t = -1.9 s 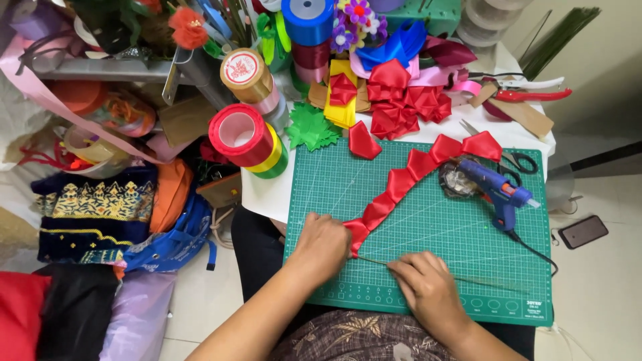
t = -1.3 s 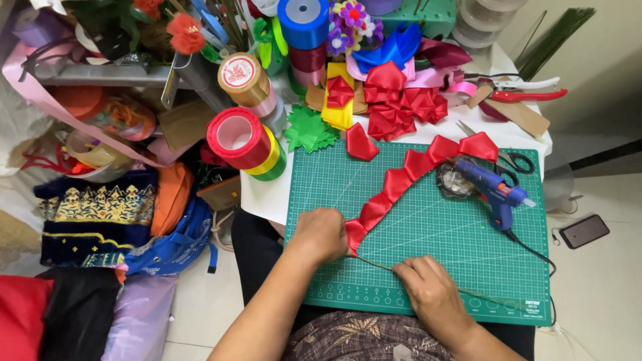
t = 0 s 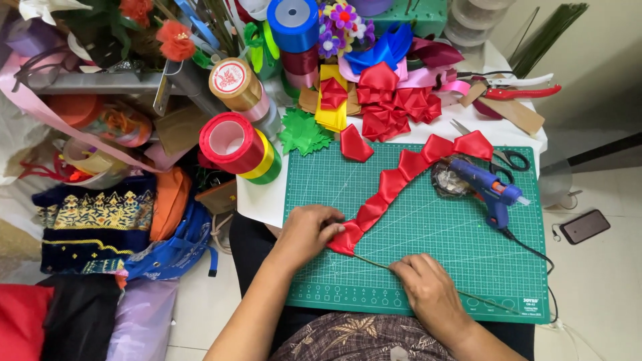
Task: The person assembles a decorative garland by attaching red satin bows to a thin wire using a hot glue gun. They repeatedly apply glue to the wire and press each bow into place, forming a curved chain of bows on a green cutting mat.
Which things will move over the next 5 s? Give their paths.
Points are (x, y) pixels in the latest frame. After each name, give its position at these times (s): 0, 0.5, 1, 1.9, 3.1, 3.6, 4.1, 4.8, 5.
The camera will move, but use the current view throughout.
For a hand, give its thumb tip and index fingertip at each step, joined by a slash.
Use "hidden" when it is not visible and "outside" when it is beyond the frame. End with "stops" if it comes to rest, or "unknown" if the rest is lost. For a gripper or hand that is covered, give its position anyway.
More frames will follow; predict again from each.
red satin ribbon petal chain: (393, 183) (394, 182) (398, 171) (372, 182) (365, 188) (365, 189) (366, 189) (378, 189) (378, 190)
left hand: (343, 227)/(343, 219) (399, 153)/(381, 153) (406, 148)/(392, 152) (334, 234)/(333, 230) (323, 246)/(324, 242) (324, 246)/(323, 242) (324, 245)/(325, 237) (332, 267)/(326, 261) (333, 259)/(327, 257)
right hand: (398, 274)/(391, 264) (398, 272)/(390, 264) (399, 271)/(390, 263) (391, 274)/(385, 265) (393, 278)/(377, 268) (390, 277)/(377, 266) (390, 272)/(379, 260) (384, 279)/(378, 270) (387, 279)/(379, 268)

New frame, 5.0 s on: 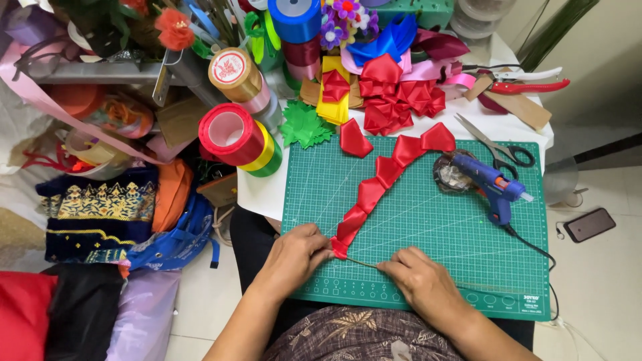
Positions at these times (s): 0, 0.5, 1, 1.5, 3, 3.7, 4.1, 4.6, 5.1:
red satin ribbon petal chain: (379, 183) (380, 180) (370, 179) (369, 178) (357, 176) stops
thin green floral wire: (434, 281) (433, 281) (432, 287) (433, 279) (425, 283) (422, 282) stops
blue hot glue gun: (494, 185) (494, 185) (494, 185) (494, 185) (498, 180) (392, 256) (390, 257) (389, 252) (392, 242)
left hand: (332, 252)/(327, 250) (342, 241)/(332, 220) (340, 238)/(321, 238) (339, 235)/(331, 233) (330, 259)/(337, 259) stops
right hand: (387, 273)/(379, 262) (384, 273)/(381, 265) (381, 282)/(376, 277) (381, 271)/(378, 264) (485, 195)/(497, 192) (392, 272)/(393, 260) (388, 273)/(389, 261) (387, 268)/(389, 257) (390, 259)/(396, 245)

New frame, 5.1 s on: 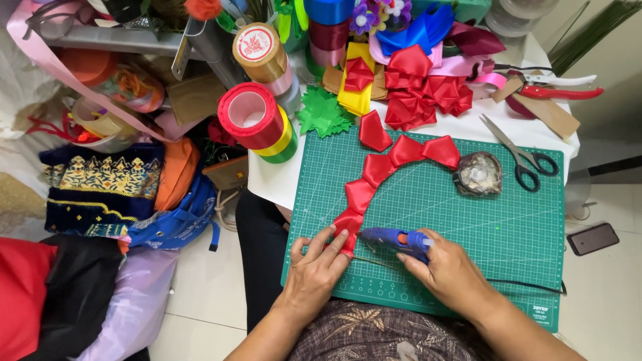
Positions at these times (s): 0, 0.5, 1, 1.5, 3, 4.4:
blue hot glue gun: (404, 242) (408, 230) (416, 225) (414, 222) (427, 203) (522, 190)
right hand: (401, 259)/(407, 246) (403, 246)/(409, 237) (412, 241)/(418, 230) (410, 238)/(413, 226) (424, 218)/(433, 205) (400, 275)/(405, 271)

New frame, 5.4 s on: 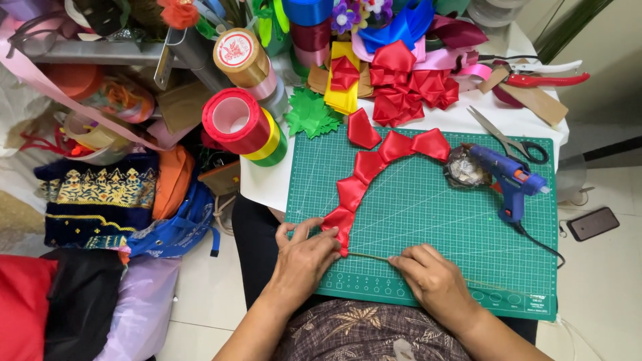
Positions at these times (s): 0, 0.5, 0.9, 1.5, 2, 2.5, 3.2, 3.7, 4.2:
thin green floral wire: (437, 275) (443, 264) (443, 251) (443, 251) (443, 254) (442, 255) (442, 251) stops
left hand: (340, 250)/(332, 252) (342, 249)/(336, 245) (343, 242)/(338, 239) (336, 239)/(346, 238) (334, 242)/(343, 238) (335, 240)/(340, 240) (326, 240)/(335, 245) (340, 235)/(336, 241) (336, 238)/(332, 240)
right hand: (397, 267)/(392, 259) (399, 261)/(393, 251) (398, 253)/(392, 246) (397, 254)/(392, 246) (400, 254)/(392, 246) (399, 255)/(393, 246) (398, 252)/(392, 244) stops

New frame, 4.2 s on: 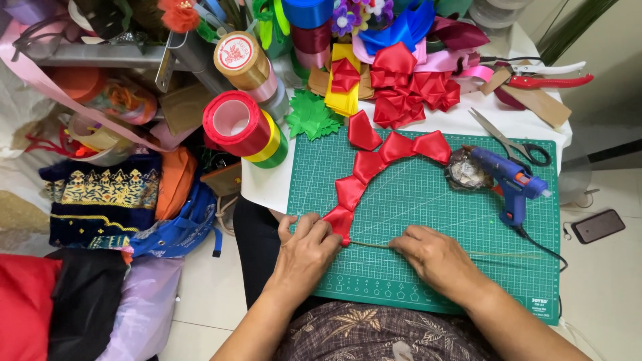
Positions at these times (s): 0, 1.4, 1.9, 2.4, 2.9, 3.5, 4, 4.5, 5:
thin green floral wire: (443, 252) (444, 252) (444, 245) (444, 242) (444, 245) (443, 244) (444, 239) (445, 232) (445, 229)
left hand: (335, 241)/(332, 243) (335, 236)/(335, 239) (345, 230)/(337, 234) (343, 225)/(341, 228) (346, 223)/(339, 225) (344, 212)/(342, 215) (318, 199)/(325, 185) (338, 222)/(353, 219) (345, 220)/(358, 211)
right hand: (398, 250)/(391, 243) (397, 249)/(391, 242) (399, 246)/(393, 240) (397, 238)/(395, 238) (398, 232)/(395, 234) (398, 230)/(395, 230) (397, 229)/(396, 225) (400, 220)/(397, 222) (399, 220)/(395, 217)

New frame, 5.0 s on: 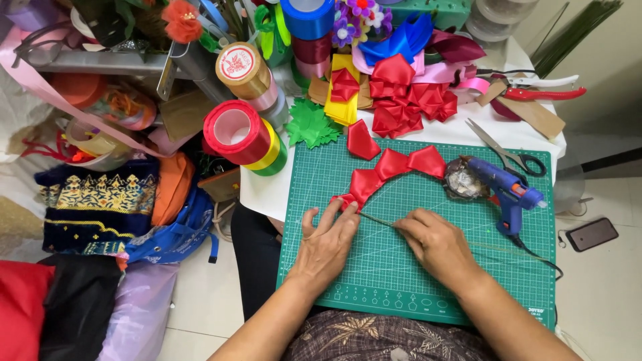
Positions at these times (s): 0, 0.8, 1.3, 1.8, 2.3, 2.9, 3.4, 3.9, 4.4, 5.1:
red satin ribbon petal chain: (379, 173) (374, 197) (380, 212) (383, 219) (382, 234) (433, 299) (368, 214) (368, 214) (375, 214) (377, 216)
thin green floral wire: (444, 239) (423, 270) (429, 282) (435, 291) (430, 300) (411, 297) (397, 295) stops
blue hot glue gun: (509, 192) (509, 192) (509, 192) (509, 192) (509, 192) (509, 192) (509, 192) (510, 189) (432, 269) (412, 268)
left hand: (345, 228)/(358, 220) (327, 235)/(326, 219) (349, 247)/(345, 221) (362, 256)/(348, 223) (381, 266)/(346, 217) (429, 342)/(384, 260) (340, 246)/(310, 219) (339, 246)/(315, 216) (349, 251)/(321, 216) (353, 253)/(325, 217)
right hand: (399, 229)/(395, 226) (387, 258)/(381, 250) (396, 274)/(390, 268) (407, 287)/(400, 279) (414, 292)/(405, 286) (432, 319)/(434, 325) (482, 246)/(491, 244) (489, 193)/(504, 187) (422, 282)/(421, 273) (403, 277)/(409, 280)

